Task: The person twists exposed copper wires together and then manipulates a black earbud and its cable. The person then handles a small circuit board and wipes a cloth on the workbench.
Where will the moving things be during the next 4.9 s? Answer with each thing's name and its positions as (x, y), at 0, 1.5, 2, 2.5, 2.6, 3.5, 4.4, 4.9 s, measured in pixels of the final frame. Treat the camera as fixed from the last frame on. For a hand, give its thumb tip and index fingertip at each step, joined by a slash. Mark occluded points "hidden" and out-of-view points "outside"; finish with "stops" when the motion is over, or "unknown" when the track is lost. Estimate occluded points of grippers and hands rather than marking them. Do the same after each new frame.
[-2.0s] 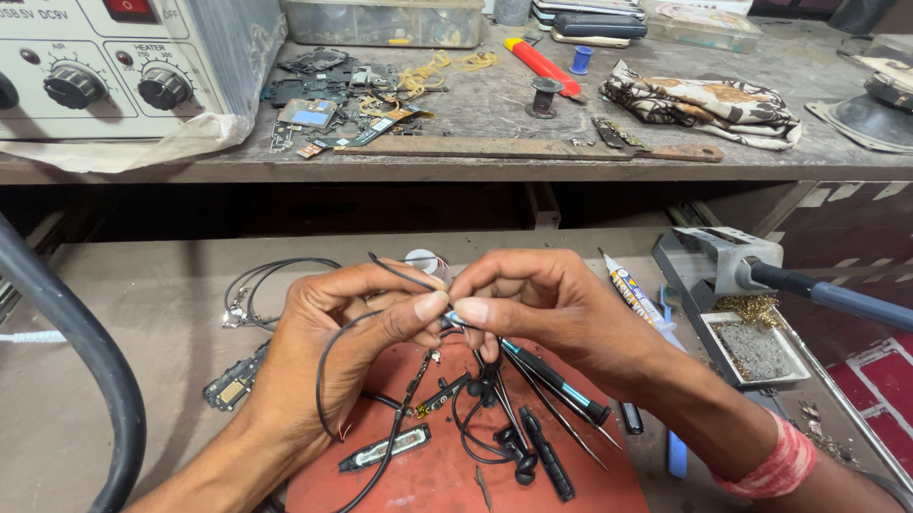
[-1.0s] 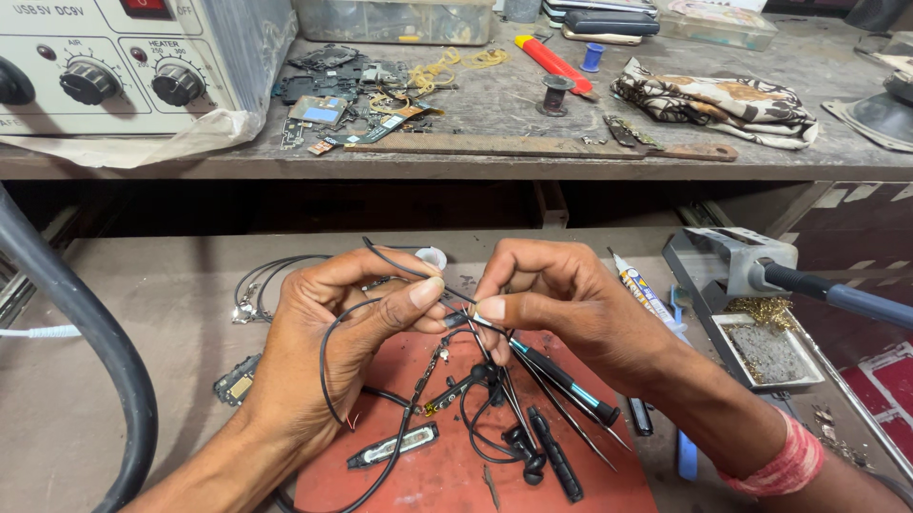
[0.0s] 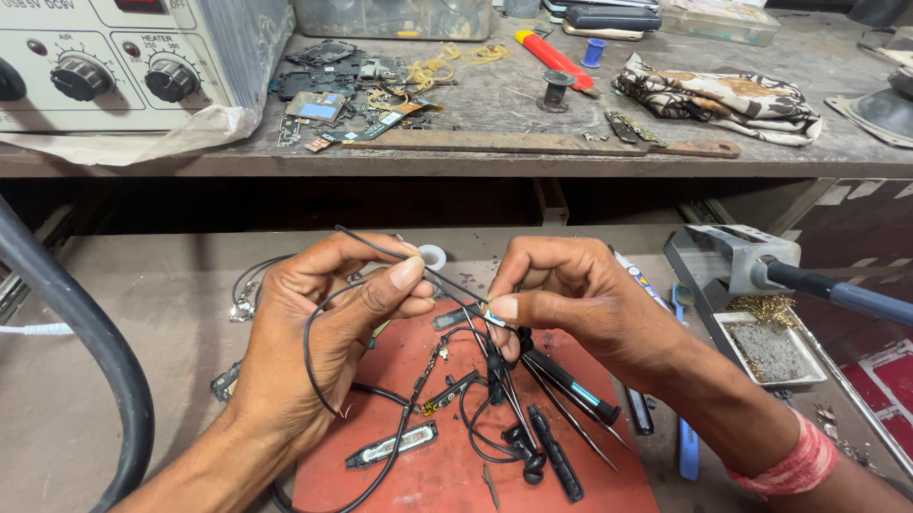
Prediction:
thin black earphone cable with stripped copper ends: (447, 282) (420, 248) (420, 261) (426, 268) (427, 268) (446, 298) stops
black earbud with looped cable: (532, 465) (532, 465) (532, 465) (532, 465) (532, 465) (532, 465) (516, 443) (507, 464)
left hand: (406, 273)/(413, 255) (320, 222)/(330, 220) (359, 244)/(354, 233) (386, 261)/(385, 242) (386, 262)/(385, 244) (407, 282)/(408, 272) stops
right hand: (499, 309)/(502, 321) (533, 288)/(531, 294) (530, 284)/(524, 298) (554, 256)/(561, 238) (545, 332)/(544, 318) (519, 458)/(517, 443) (525, 467)/(519, 456) (532, 463)/(527, 460)

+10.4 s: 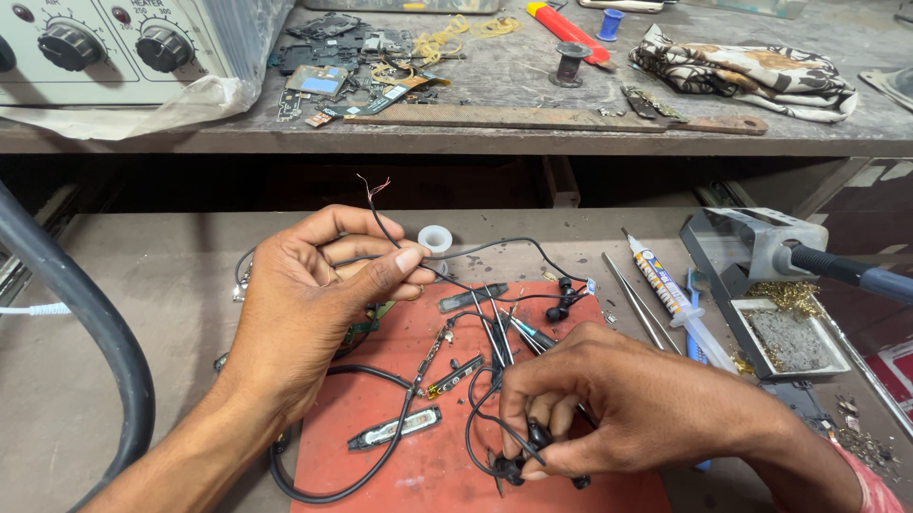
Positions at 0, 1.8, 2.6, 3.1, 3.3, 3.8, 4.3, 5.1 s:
thin black earphone cable with stripped copper ends: (448, 262) (448, 264) (447, 264) (449, 264) (447, 264) (448, 263) (451, 273) (459, 287)
left hand: (405, 255)/(402, 236) (407, 256)/(403, 237) (407, 256)/(402, 236) (408, 257)/(404, 236) (408, 257)/(404, 237) (410, 258)/(406, 236) (415, 263)/(411, 246) (422, 272)/(423, 246)
right hand: (542, 464)/(548, 449) (539, 470)/(543, 451) (536, 475)/(545, 451) (543, 469)/(543, 452) (542, 473)/(541, 450) (536, 487)/(529, 453) (531, 496)/(514, 442) (564, 475)/(539, 418)

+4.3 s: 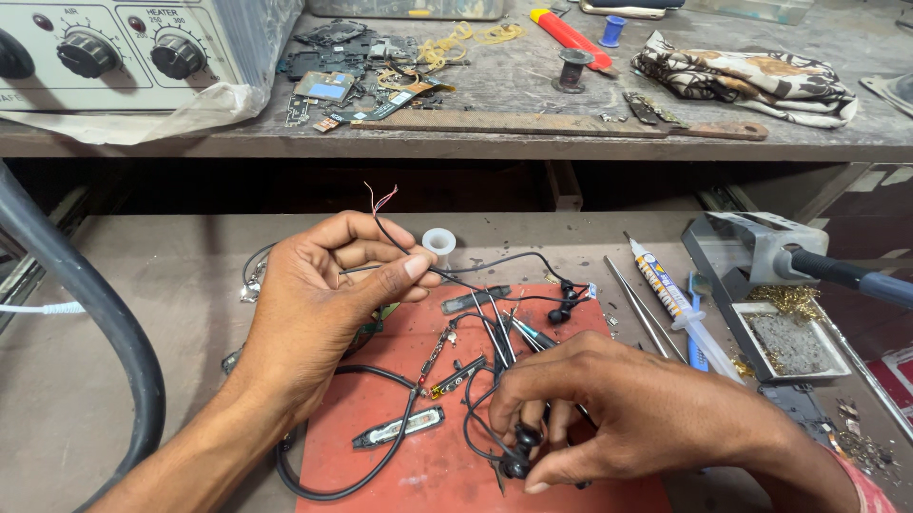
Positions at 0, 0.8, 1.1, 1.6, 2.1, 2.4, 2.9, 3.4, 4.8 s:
thin black earphone cable with stripped copper ends: (454, 274) (461, 287) (468, 296) (475, 310) (481, 308) (489, 316) (503, 307) (501, 312) (513, 353)
left hand: (419, 263)/(414, 248) (426, 272)/(426, 247) (433, 278)/(436, 249) (457, 310)/(469, 285) (457, 311)/(468, 291) (462, 320)/(468, 298) (457, 313)/(452, 276) (452, 304)/(450, 288) (459, 319)/(454, 316)
right hand: (532, 492)/(515, 440) (564, 470)/(539, 415) (610, 289)/(596, 270) (489, 290)/(464, 259) (476, 275)/(454, 272) (474, 280)/(452, 279) (492, 278)/(474, 278) (497, 274)/(484, 281) (507, 285)/(502, 301)

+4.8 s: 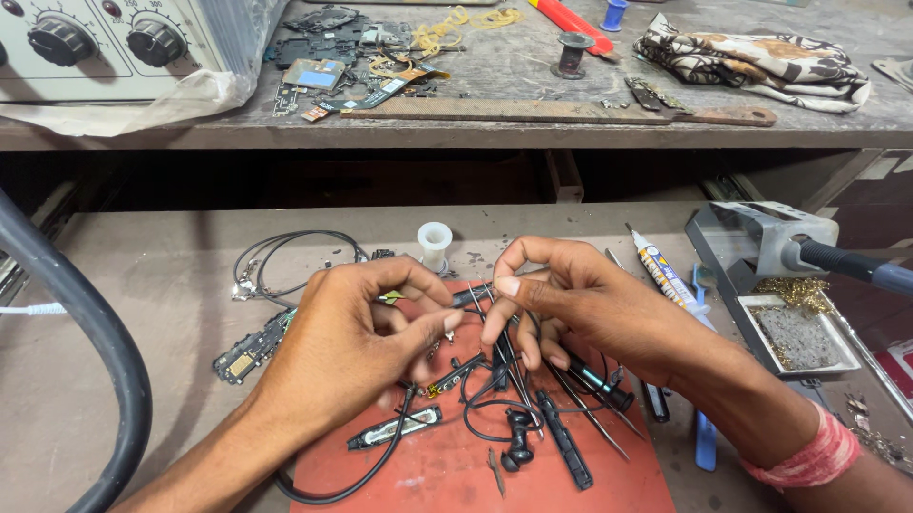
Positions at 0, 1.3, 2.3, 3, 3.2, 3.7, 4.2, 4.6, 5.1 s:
thin black earphone cable with stripped copper ends: (511, 349) (529, 379) (522, 394) (516, 399) (513, 398) (514, 396) (520, 383) stops
small narrow circuit board on a thick black cable: (431, 351) (482, 319) (458, 320) (442, 318) (444, 318) (448, 312) (458, 293) stops
left hand: (454, 315)/(450, 311) (456, 350)/(462, 309) (438, 312)/(428, 270) (418, 299)/(390, 296) (420, 302)/(395, 298) (430, 316)/(420, 290) (440, 317)/(444, 288) stops
right hand: (504, 279)/(499, 295) (513, 305)/(491, 322) (494, 345)/(478, 333) (486, 351)/(474, 337) (487, 358)/(476, 342) (486, 352)/(475, 337) (487, 336)/(476, 321) stops

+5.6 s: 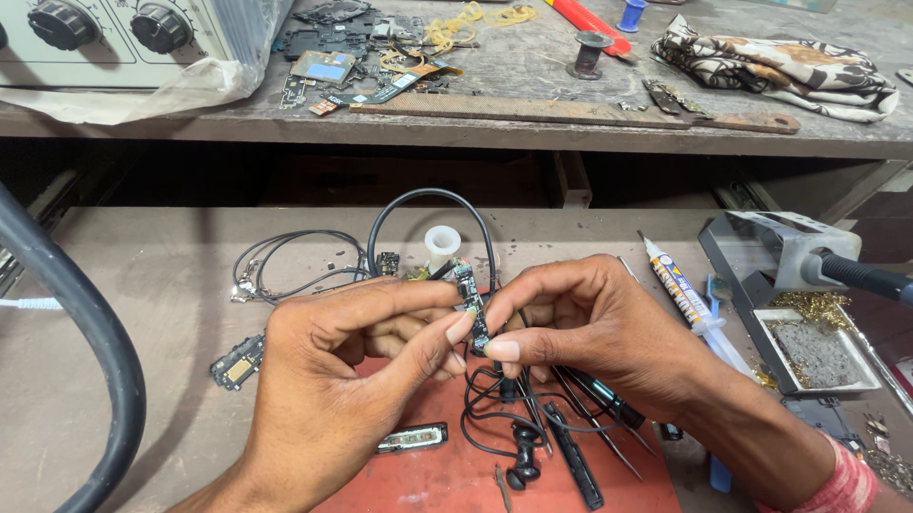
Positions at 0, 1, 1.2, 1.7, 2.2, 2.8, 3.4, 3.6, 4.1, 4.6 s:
thin black earphone cable with stripped copper ends: (531, 398) (532, 397) (531, 397) (539, 393) (548, 392) stops
left hand: (453, 329)/(460, 301) (449, 329)/(456, 299) (450, 329)/(457, 298) (450, 315)/(468, 301) (437, 310)/(405, 350) (445, 308)/(462, 314) (466, 316)/(476, 316) stops
right hand: (502, 349)/(490, 334) (503, 348)/(490, 335) (505, 345)/(491, 334) (505, 327)/(491, 329) (505, 316)/(495, 323) (506, 320)/(496, 325) (499, 335)/(489, 336) stops

